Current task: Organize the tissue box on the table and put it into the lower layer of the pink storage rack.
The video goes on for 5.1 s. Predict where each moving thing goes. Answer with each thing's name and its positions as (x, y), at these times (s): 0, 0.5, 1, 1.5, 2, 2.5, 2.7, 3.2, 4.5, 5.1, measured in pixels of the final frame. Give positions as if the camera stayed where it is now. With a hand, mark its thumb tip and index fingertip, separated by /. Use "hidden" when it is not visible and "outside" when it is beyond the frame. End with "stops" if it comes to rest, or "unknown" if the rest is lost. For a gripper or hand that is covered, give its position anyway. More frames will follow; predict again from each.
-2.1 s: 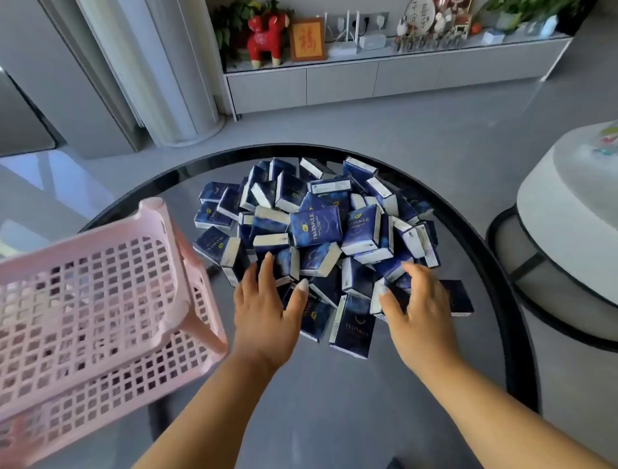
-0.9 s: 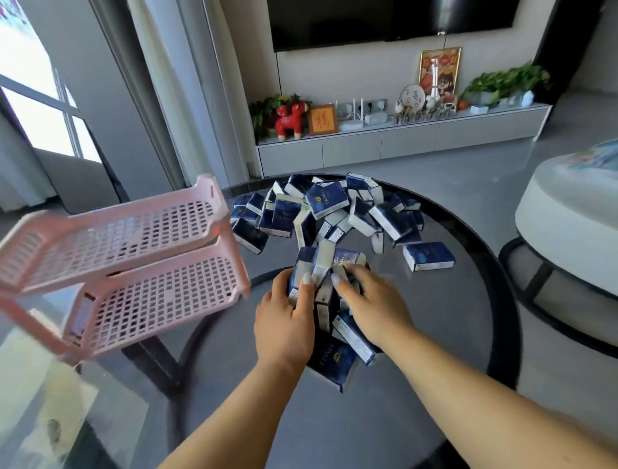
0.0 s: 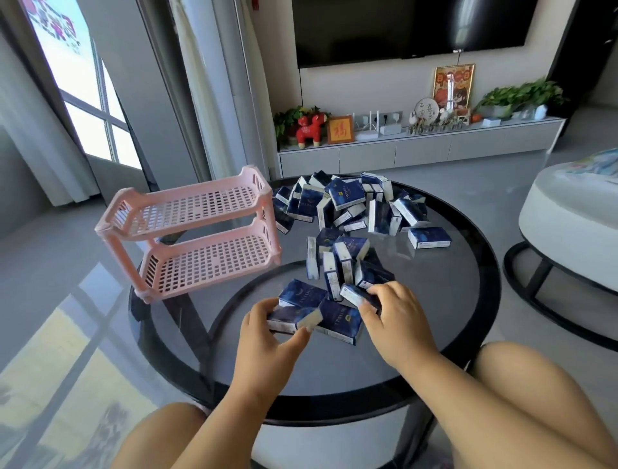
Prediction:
blue tissue pack: (292, 318) (294, 320) (304, 329) (285, 298) (267, 301) (282, 300) (286, 298) (301, 298) (205, 149) (212, 168)
blue tissue pack: (359, 296) (349, 296) (330, 307) (303, 305) (281, 321) (293, 319) (295, 316) (311, 309) (210, 158) (214, 177)
blue tissue pack: (338, 321) (338, 321) (341, 319) (345, 316) (351, 299) (332, 320) (328, 330) (323, 325) (220, 182) (225, 204)
left hand: (309, 326)/(282, 300) (312, 339)/(290, 301) (294, 297)/(308, 311) (307, 317)/(299, 312) (287, 323)/(268, 305) (296, 332)/(283, 304) (298, 328)/(288, 303) (324, 341)/(302, 301) (224, 191)/(207, 166) (230, 222)/(219, 188)
right hand: (361, 297)/(369, 289) (350, 304)/(364, 290) (332, 324)/(351, 305) (334, 314)/(340, 299) (344, 302)/(353, 297) (332, 319)/(332, 304) (331, 317)/(327, 305) (325, 324)/(314, 288) (263, 168)/(261, 165) (257, 178)/(257, 178)

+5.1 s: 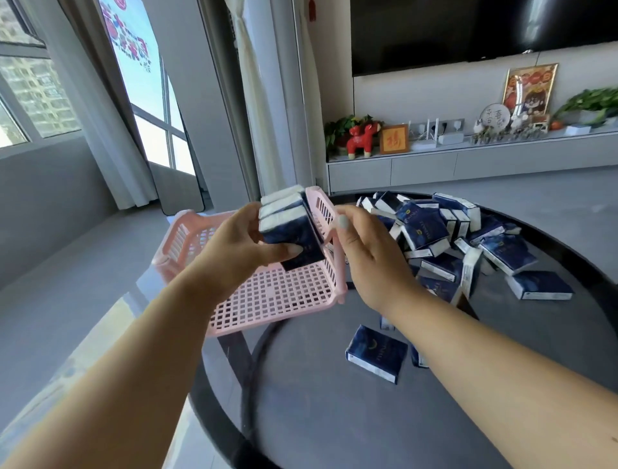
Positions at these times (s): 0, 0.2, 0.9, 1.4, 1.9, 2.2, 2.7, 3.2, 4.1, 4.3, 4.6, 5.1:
blue tissue pack: (281, 196) (289, 257) (293, 250) hidden hidden hidden hidden hidden hidden hidden hidden hidden
blue tissue pack: (283, 207) (289, 269) (294, 256) hidden hidden hidden hidden hidden hidden hidden hidden hidden
blue tissue pack: (292, 238) (295, 302) (298, 277) (300, 266) (297, 264) (297, 264) stops
blue tissue pack: (377, 353) (377, 353) (377, 353) (377, 353) (377, 353) (377, 353) (377, 353) (377, 353) (330, 366) (340, 367) (337, 367) (346, 339)
blue tissue pack: hidden hidden (393, 297) (393, 297) (393, 297) (393, 297) (393, 297) (396, 306) (413, 339) (389, 369) (369, 377) (352, 367)
left hand: (299, 264)/(286, 218) (300, 322)/(292, 269) (300, 288)/(292, 262) (304, 273)/(297, 254) (300, 269)/(292, 249) (301, 270)/(289, 250) (298, 280)/(269, 253) (377, 357)/(363, 319) (333, 377)/(320, 348) (333, 385)/(328, 339) (372, 399)/(340, 330) (361, 384)/(335, 335)
right hand: (341, 216)/(331, 209) (348, 257)/(331, 246) (332, 303)/(329, 274) (332, 308)/(328, 275) (331, 309)/(329, 275) (330, 307)/(329, 275) (326, 307)/(335, 291) (396, 320)/(400, 299) (432, 334)/(440, 314) (404, 362)/(401, 336) (382, 376)/(380, 348) (370, 388)/(363, 340)

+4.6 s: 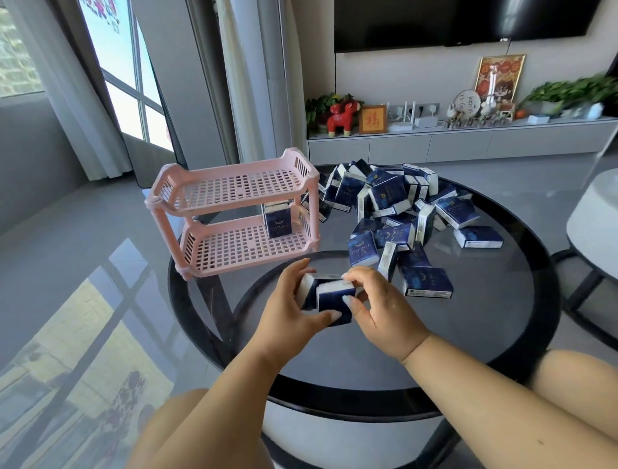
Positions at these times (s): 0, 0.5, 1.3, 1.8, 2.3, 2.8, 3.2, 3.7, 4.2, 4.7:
blue tissue pack: (309, 290) (317, 269) (310, 269) (267, 219) (278, 216) stops
blue tissue pack: (335, 301) (322, 295) (317, 290) (273, 237) (282, 234) stops
blue tissue pack: (363, 249) (363, 249) (363, 249) (363, 249) (363, 249) (363, 249) (363, 249) (363, 249) (348, 245) (324, 289)
left hand: (336, 314)/(312, 263) (328, 304)/(308, 268) (322, 300)/(307, 280) (280, 242)/(258, 225) (288, 241)/(267, 225) (286, 242)/(263, 223) (285, 237)/(259, 222) (281, 231)/(248, 217) (305, 263)/(299, 265) (307, 288)/(298, 282)
right hand: (344, 295)/(344, 274) (334, 302)/(332, 274) (332, 300)/(328, 286) (314, 260)/(320, 272) (302, 272)/(319, 250) (302, 272)/(318, 255) (302, 271)/(318, 255) (304, 270)/(319, 257) (329, 259)/(342, 251) (356, 273)/(338, 260)

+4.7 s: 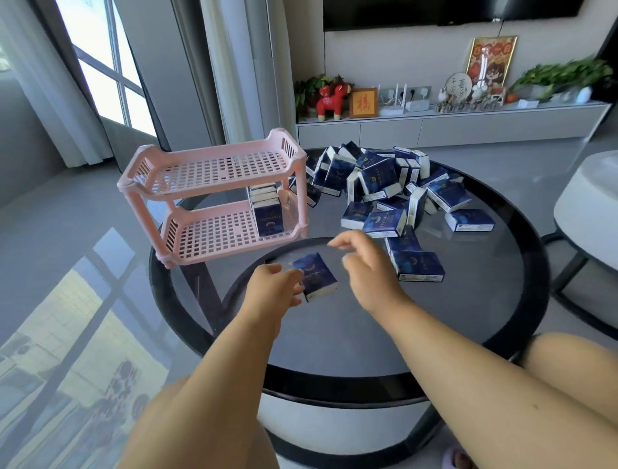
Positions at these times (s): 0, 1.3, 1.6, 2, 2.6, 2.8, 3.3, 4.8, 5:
blue tissue pack: (314, 276) (319, 288) (319, 295) (325, 301) (309, 245) (309, 253) (296, 251) (268, 205) (268, 205)
blue tissue pack: hidden (343, 265) (329, 271) (330, 274) (314, 271) (315, 279) (303, 275) (273, 222) (272, 222)
left hand: (296, 274)/(287, 268) (307, 270)/(304, 287) (308, 253)/(305, 281) (316, 270)/(298, 279) (326, 273)/(297, 247) (324, 287)/(302, 256) (303, 281)/(291, 258) (275, 232)/(252, 198) (272, 229)/(261, 204)
right hand: (347, 258)/(328, 244) (338, 272)/(345, 240) (330, 282)/(333, 241) (349, 261)/(341, 252) (338, 274)/(331, 252) (336, 271)/(324, 251) (330, 278)/(313, 273) (325, 278)/(324, 292) (325, 277)/(325, 294)

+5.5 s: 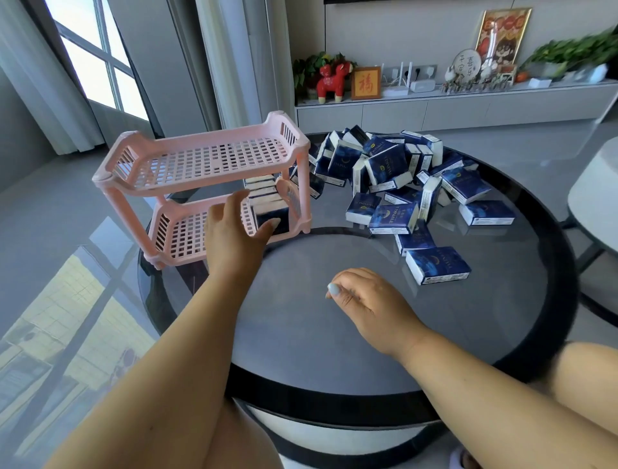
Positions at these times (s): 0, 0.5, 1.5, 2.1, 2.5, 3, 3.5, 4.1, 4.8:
blue tissue pack: hidden hidden (386, 168) (368, 214) (339, 259) (318, 278) (307, 290) (306, 297) (328, 282)
blue tissue pack: (394, 218) (394, 218) (394, 218) (391, 239) (370, 291) (361, 305) (361, 305) (376, 313) (346, 316)
blue tissue pack: hidden hidden hidden (384, 201) (349, 232) (328, 239) stops
blue tissue pack: hidden hidden hidden hidden hidden (366, 268) (358, 248) stops
left hand: (273, 218)/(245, 192) (341, 226)/(335, 229) (379, 177)/(377, 155) (386, 219)/(370, 202) (360, 264)/(337, 241) (329, 286)/(301, 260) (317, 303)/(290, 274) (297, 292)/(278, 281) (340, 325)/(319, 274)
right hand: (333, 283)/(334, 301) (395, 216)/(390, 229) (396, 183)/(403, 201) (386, 207)/(383, 216) (357, 250)/(350, 252) (386, 248)/(377, 237) (378, 325)/(394, 272) (370, 335)/(381, 303) (372, 343)/(355, 294)

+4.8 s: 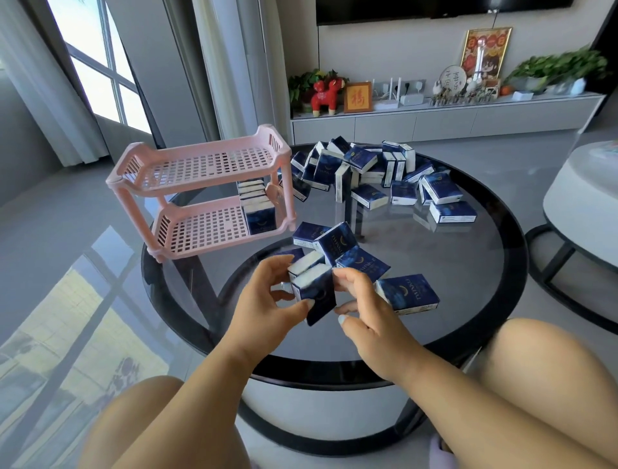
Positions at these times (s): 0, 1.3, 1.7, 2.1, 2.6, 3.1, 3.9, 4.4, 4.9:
blue tissue pack: (304, 266) (308, 264) (310, 262) (313, 260) (287, 252) (208, 206) hidden hidden hidden
blue tissue pack: (317, 291) (322, 283) (322, 273) (322, 272) (292, 266) (212, 216) (224, 186) stops
blue tissue pack: (407, 293) (358, 286) (339, 291) (332, 293) (296, 290) (219, 237) (227, 205) stops
left hand: (314, 302)/(297, 259) (318, 296)/(307, 268) (341, 308)/(314, 261) (336, 303)/(314, 258) (306, 299)/(282, 254) (232, 246)/(210, 221) (233, 209)/(221, 189) (233, 210)/(229, 195) (233, 212)/(208, 193)
right hand: (340, 315)/(324, 274) (341, 309)/(351, 256) (329, 295)/(341, 261) (350, 279)/(335, 250) (335, 271)/(315, 253) (265, 265)/(271, 248) (261, 267)/(267, 259) stops

